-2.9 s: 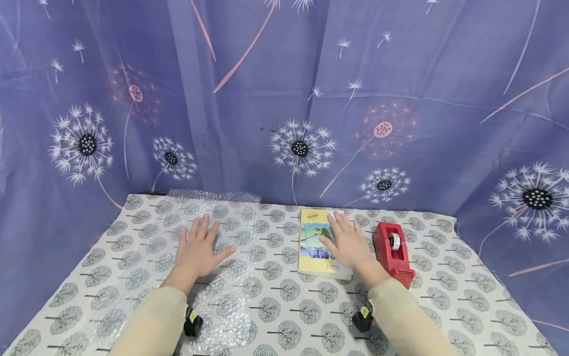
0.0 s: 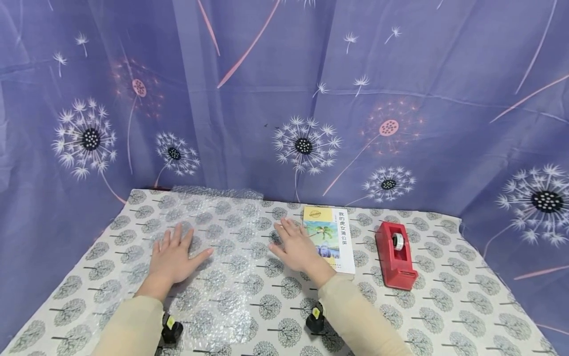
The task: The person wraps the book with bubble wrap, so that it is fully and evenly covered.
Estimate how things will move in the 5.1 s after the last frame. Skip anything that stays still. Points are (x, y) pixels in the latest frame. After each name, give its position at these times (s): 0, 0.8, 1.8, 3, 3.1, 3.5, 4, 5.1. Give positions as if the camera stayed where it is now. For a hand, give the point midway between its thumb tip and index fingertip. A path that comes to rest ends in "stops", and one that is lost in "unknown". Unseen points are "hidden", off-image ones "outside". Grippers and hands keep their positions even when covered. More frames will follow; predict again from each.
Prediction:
right hand: (274, 234) (270, 243) (261, 242) (253, 250) (252, 251) unknown

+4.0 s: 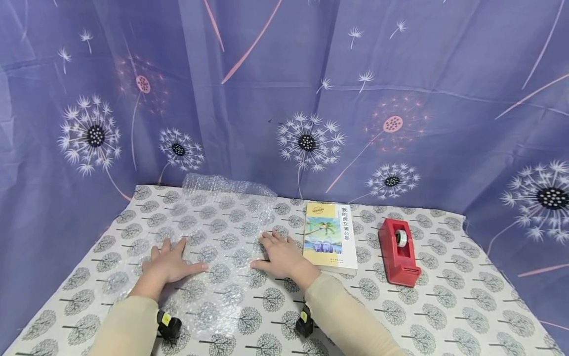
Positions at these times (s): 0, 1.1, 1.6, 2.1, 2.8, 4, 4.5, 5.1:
left hand: (198, 251) (198, 249) (198, 248) (200, 247) (201, 248) (204, 250) (211, 248) (233, 245)

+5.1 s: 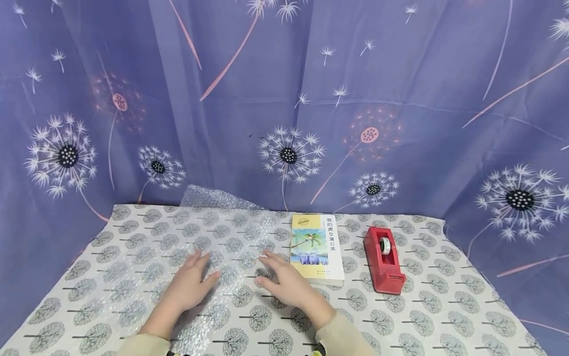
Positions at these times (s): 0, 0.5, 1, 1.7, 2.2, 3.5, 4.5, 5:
left hand: (217, 262) (231, 259) (244, 256) (262, 253) (274, 252) (295, 251) (290, 247) (284, 244)
right hand: (261, 267) (268, 266) (278, 263) (291, 258) (300, 254) (324, 250) (340, 256) (342, 252)

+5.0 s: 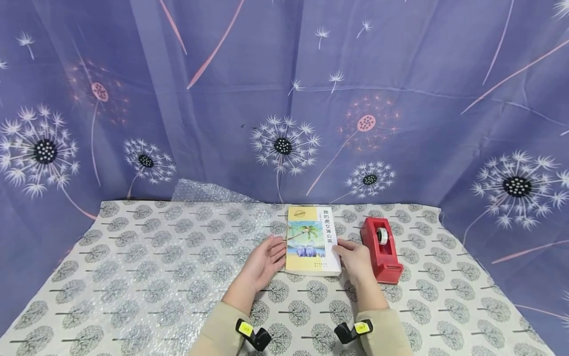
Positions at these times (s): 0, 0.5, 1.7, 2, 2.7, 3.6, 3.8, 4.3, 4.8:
yellow and white paperback book: (312, 239) (312, 238) (314, 234) (310, 235) (305, 236) (300, 234) (298, 234) (290, 235) (282, 236)
left hand: (281, 237) (280, 239) (287, 245) (289, 249) (284, 248) (278, 243) (275, 243) (268, 246) (260, 246)
right hand: (339, 243) (336, 243) (340, 235) (337, 235) (332, 239) (327, 241) (325, 241) (317, 242) (309, 242)

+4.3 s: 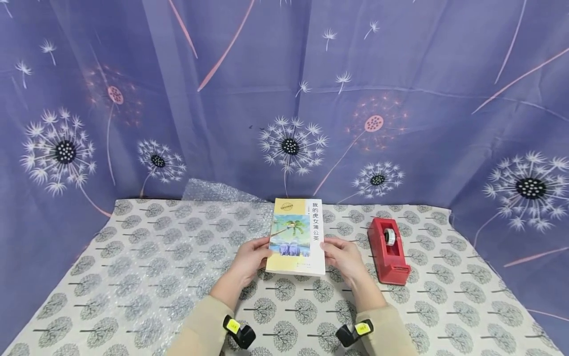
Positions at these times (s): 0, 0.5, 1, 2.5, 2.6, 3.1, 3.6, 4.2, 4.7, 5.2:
yellow and white paperback book: (297, 234) (289, 235) (281, 236) (254, 235) (253, 236) (245, 237) (238, 236) (228, 238) (225, 239) (218, 237)
left hand: (275, 245) (267, 245) (260, 247) (231, 247) (230, 247) (221, 248) (215, 248) (205, 252) (200, 254) (194, 253)
right hand: (323, 242) (315, 242) (308, 243) (280, 242) (279, 242) (271, 244) (264, 243) (255, 245) (251, 246) (245, 244)

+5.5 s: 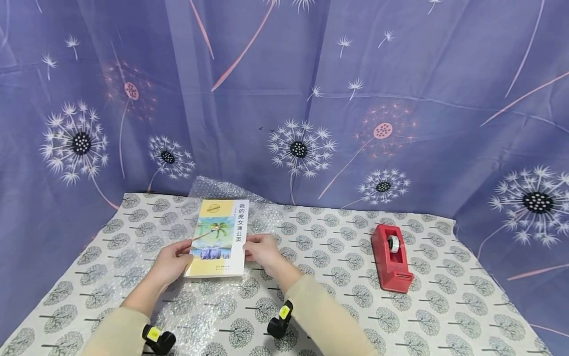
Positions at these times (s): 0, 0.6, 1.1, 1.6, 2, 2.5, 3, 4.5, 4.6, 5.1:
yellow and white paperback book: (220, 236) (214, 237) (211, 240) (209, 243) (210, 243) (209, 242) (208, 240) (215, 240) (216, 240) (219, 241)
left hand: (195, 249) (188, 248) (185, 249) (187, 251) (197, 255) (196, 255) (194, 253) (201, 266) unknown
right hand: (246, 244) (239, 245) (235, 245) (236, 245) (234, 252) (231, 260) (230, 258) unknown

